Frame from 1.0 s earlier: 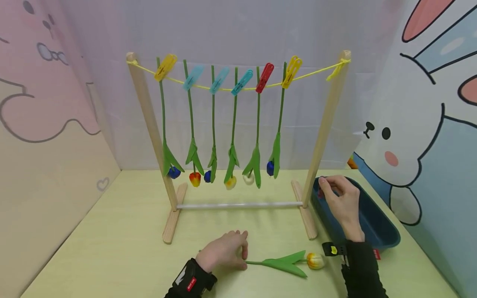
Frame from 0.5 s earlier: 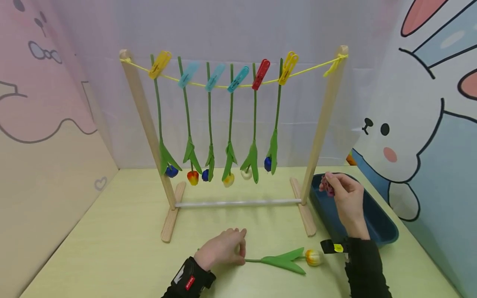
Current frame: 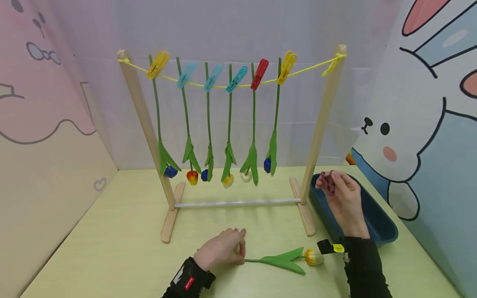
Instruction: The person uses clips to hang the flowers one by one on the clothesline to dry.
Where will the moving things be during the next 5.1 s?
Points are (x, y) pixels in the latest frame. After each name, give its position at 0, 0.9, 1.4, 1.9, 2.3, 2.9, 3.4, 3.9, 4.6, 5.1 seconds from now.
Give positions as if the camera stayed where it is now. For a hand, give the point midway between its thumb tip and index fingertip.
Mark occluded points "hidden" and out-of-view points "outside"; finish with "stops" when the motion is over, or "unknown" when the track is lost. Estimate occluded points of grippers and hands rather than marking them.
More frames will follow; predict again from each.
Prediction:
yellow-orange tulip: (262, 261) (262, 247) (258, 235) (256, 232) (257, 229) (258, 216) (245, 204) (240, 201) (249, 195) (279, 167)
dark purple clothespin: (328, 184) (327, 185) (325, 182) (325, 180) (326, 179) (327, 178) (331, 178) (330, 178) (327, 175) (335, 134)
left hand: (242, 262) (243, 248) (242, 240) (242, 234) (243, 230) (244, 217) (237, 204) (232, 199) (246, 194) (279, 167)
right hand: (329, 175) (329, 180) (327, 174) (325, 172) (327, 172) (329, 173) (333, 173) (332, 173) (331, 168) (340, 128)

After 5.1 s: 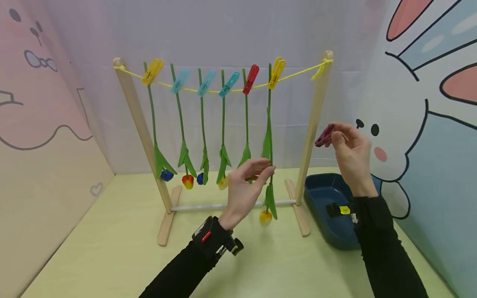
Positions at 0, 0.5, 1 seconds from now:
yellow-orange tulip: (271, 168) (290, 135) (294, 120)
dark purple clothespin: (324, 136) (325, 82) (316, 58)
left hand: (271, 168) (290, 135) (295, 117)
right hand: (329, 129) (332, 71) (326, 43)

